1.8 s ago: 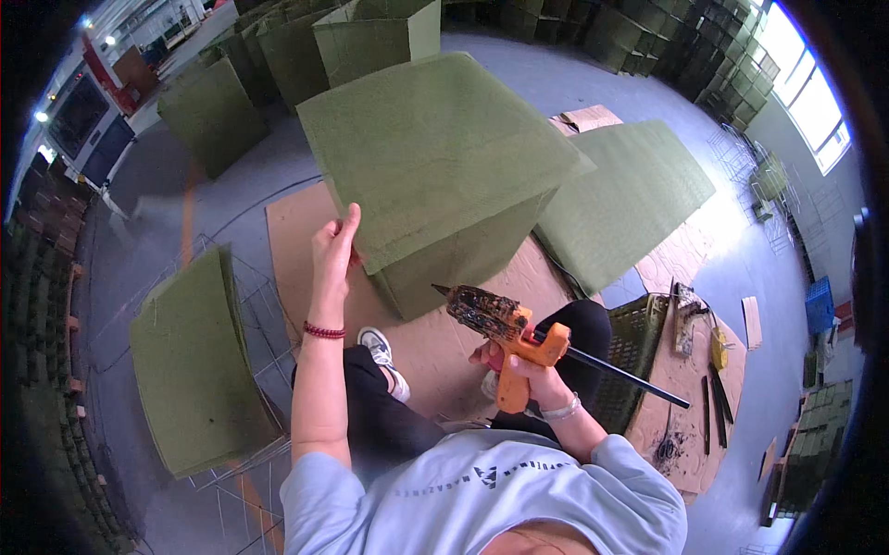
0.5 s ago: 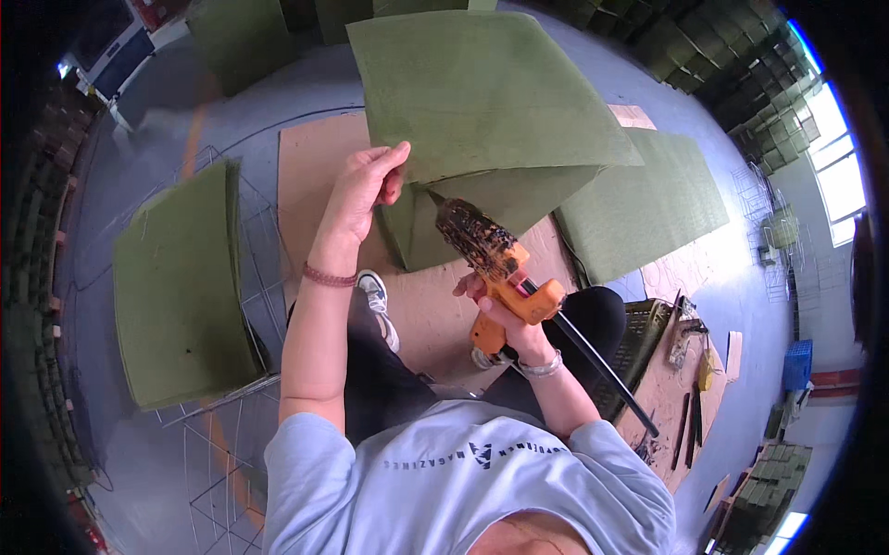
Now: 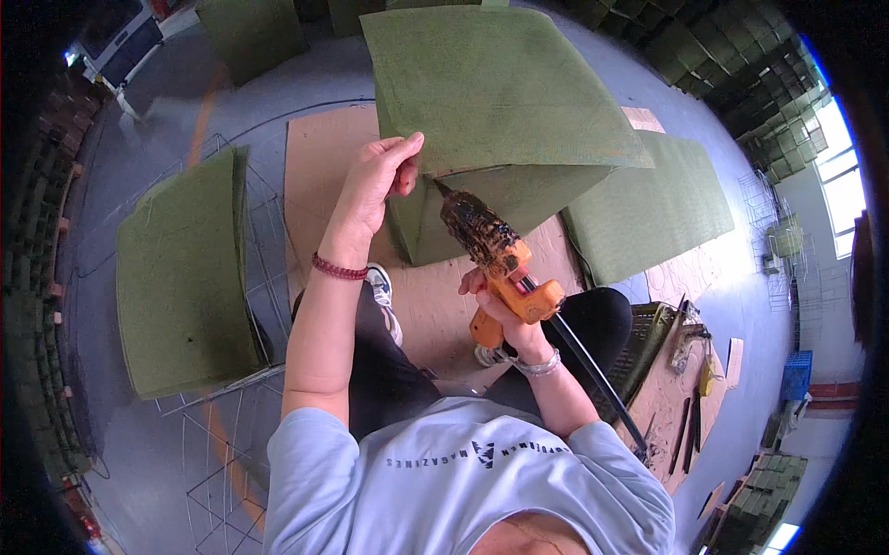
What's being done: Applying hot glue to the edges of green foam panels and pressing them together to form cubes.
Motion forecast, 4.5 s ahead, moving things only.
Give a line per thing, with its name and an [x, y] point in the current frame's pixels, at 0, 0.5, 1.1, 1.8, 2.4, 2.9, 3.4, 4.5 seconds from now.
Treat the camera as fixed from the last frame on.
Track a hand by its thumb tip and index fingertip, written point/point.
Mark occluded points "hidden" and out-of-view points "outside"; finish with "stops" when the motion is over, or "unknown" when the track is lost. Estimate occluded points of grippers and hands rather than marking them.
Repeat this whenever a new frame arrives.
orange hot glue gun: [503, 266] [502, 263] [507, 263] [513, 260] [516, 261] [507, 258] [525, 255] [541, 253]
right hand: [477, 295]/[480, 286] [474, 292]/[479, 286] [479, 289]/[481, 283] [485, 288]/[489, 281] [490, 285]/[491, 279] [481, 285]/[481, 278] [496, 277]/[498, 274] [516, 270]/[516, 262]

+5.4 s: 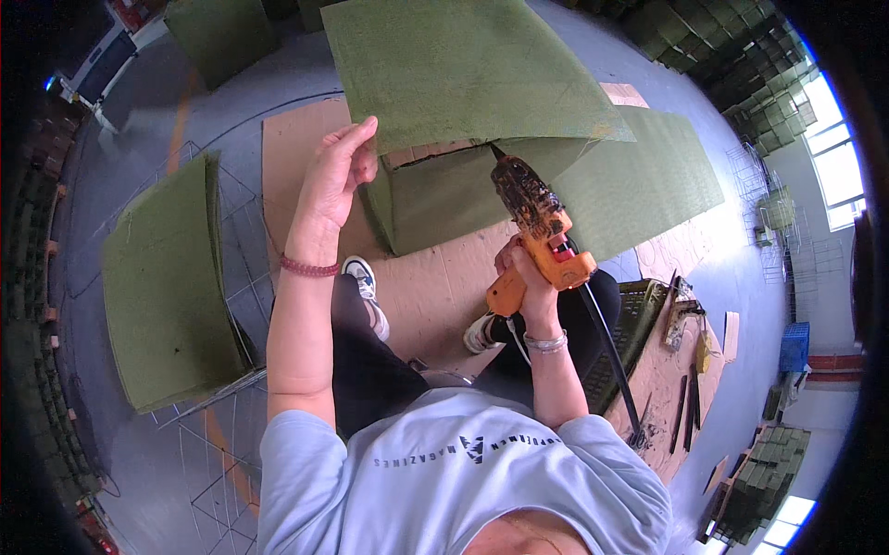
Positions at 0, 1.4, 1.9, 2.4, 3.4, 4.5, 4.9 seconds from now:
orange hot glue gun: [538, 233] [559, 226] [574, 224] [577, 220] [578, 221] [594, 212] [600, 210]
left hand: [373, 120]/[368, 138] [371, 119]/[360, 137] [371, 117]/[359, 133] [371, 111]/[356, 132] [367, 113]/[357, 135] [365, 106]/[355, 125] [364, 107]/[364, 118]
right hand: [514, 249]/[515, 241] [536, 240]/[539, 230] [553, 234]/[550, 228] [555, 232]/[555, 226] [559, 231]/[557, 227] [576, 224]/[572, 222] [583, 220]/[580, 222]

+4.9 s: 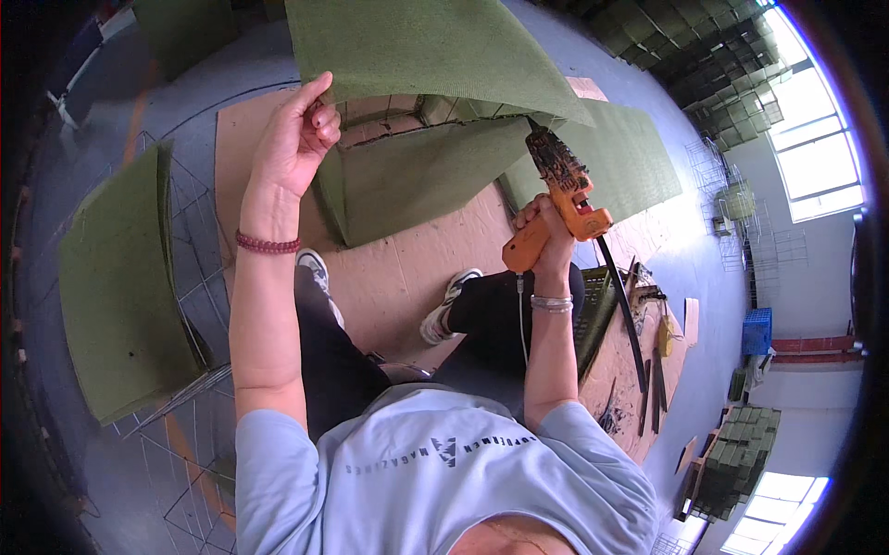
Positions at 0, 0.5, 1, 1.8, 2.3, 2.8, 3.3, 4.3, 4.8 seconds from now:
orange hot glue gun: [561, 191] [570, 191] [578, 187] [598, 179] [608, 172] [611, 172] [604, 174] [595, 180] [586, 182]
green foam-covered cube: [424, 94] [420, 99] [408, 114] [388, 180] [381, 186] [379, 191] [379, 188] [385, 181] [389, 176]
right hand: [544, 201]/[540, 204] [552, 198]/[550, 197] [565, 194]/[560, 197] [588, 179]/[584, 181] [598, 171]/[593, 176] [600, 169]/[596, 173] [594, 173]/[591, 174] [584, 181]/[581, 182] [576, 186]/[572, 187]

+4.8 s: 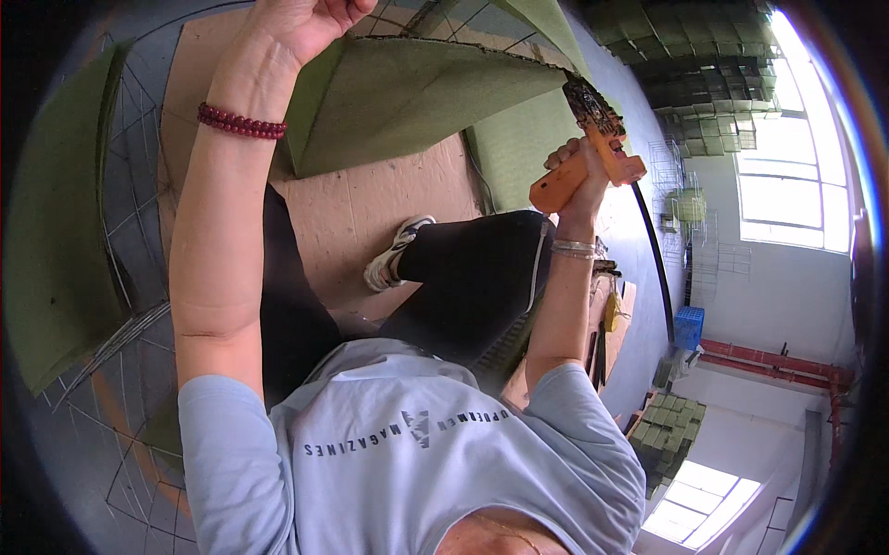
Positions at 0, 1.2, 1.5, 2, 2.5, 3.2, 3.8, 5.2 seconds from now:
orange hot glue gun: [596, 140] [589, 145] [563, 146] [551, 142] [549, 140] [545, 141] [509, 139] [654, 273]
green foam-covered cube: [420, 69] [430, 42] [437, 32] [437, 20] [443, 13] [454, 8] [458, 10] [480, 19]
right hand: [586, 141]/[580, 142] [578, 147]/[568, 149] [552, 154]/[541, 151] [534, 149]/[526, 145] [531, 150]/[523, 143] [520, 154]/[511, 151] [482, 160]/[476, 153] [652, 290]/[636, 255]

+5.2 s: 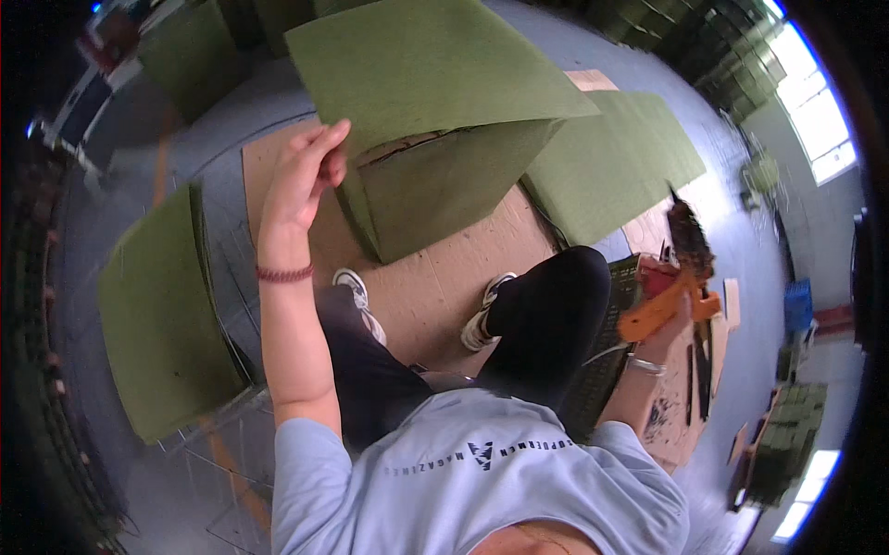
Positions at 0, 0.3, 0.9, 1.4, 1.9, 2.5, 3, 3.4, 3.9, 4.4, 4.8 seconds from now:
orange hot glue gun: [683, 273] [693, 339] [679, 307] [672, 296] [668, 290] [672, 284] [671, 238] [632, 174] [597, 182] [547, 198] [487, 226]
green foam-covered cube: [438, 118] [437, 118] [448, 109] [441, 111] [445, 101] [431, 114] [417, 124] [418, 131] [424, 131] [432, 118] [429, 120]
left hand: [346, 128]/[329, 147] [314, 150]/[301, 167] [342, 172]/[328, 194] [355, 165]/[346, 191] [293, 125]/[305, 149] [297, 41]/[294, 49] [289, 47]/[290, 52] [286, 41]/[277, 59] [284, 38]/[276, 55] [301, 48]/[284, 70] [303, 58]/[295, 76]
right hand: [684, 292]/[662, 261] [697, 341]/[693, 332] [691, 318]/[678, 296] [686, 299]/[672, 279] [681, 301]/[668, 278] [685, 287]/[673, 272] [683, 249]/[672, 235] [653, 175]/[621, 166] [615, 179]/[582, 174] [565, 198]/[535, 202] [508, 225]/[476, 236]

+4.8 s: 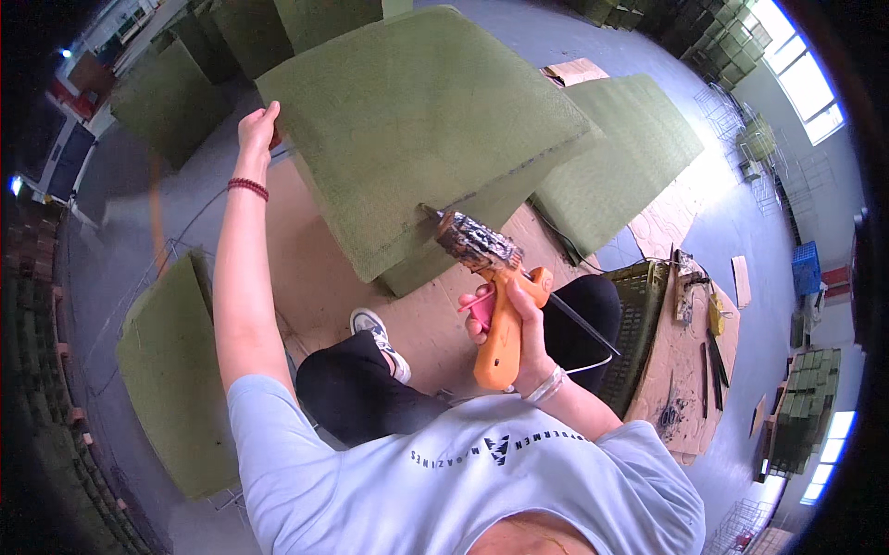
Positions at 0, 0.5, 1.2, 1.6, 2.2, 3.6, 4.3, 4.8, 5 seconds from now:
orange hot glue gun: [496, 282] [446, 309] [605, 229] [649, 183] [579, 183] [705, 339] [721, 317] stops
green foam-covered cube: [424, 146] [424, 143] [432, 144] [433, 139] [414, 150] [462, 179] [455, 174] [448, 164] [428, 164]
left hand: [280, 97]/[275, 119] [284, 95]/[280, 116] [284, 98]/[278, 119] [279, 103]/[274, 117] [261, 89]/[267, 90] [327, 276]/[292, 219] [331, 265]/[299, 216] [340, 266]/[310, 215] [327, 269]/[304, 219]
right hand: [517, 280]/[486, 292] [470, 305]/[441, 319] [600, 225]/[572, 218] [634, 190]/[614, 177] [570, 219]/[544, 210] [697, 334]/[696, 335] [697, 261]/[705, 241] [556, 127]/[578, 96] [524, 104]/[545, 88]

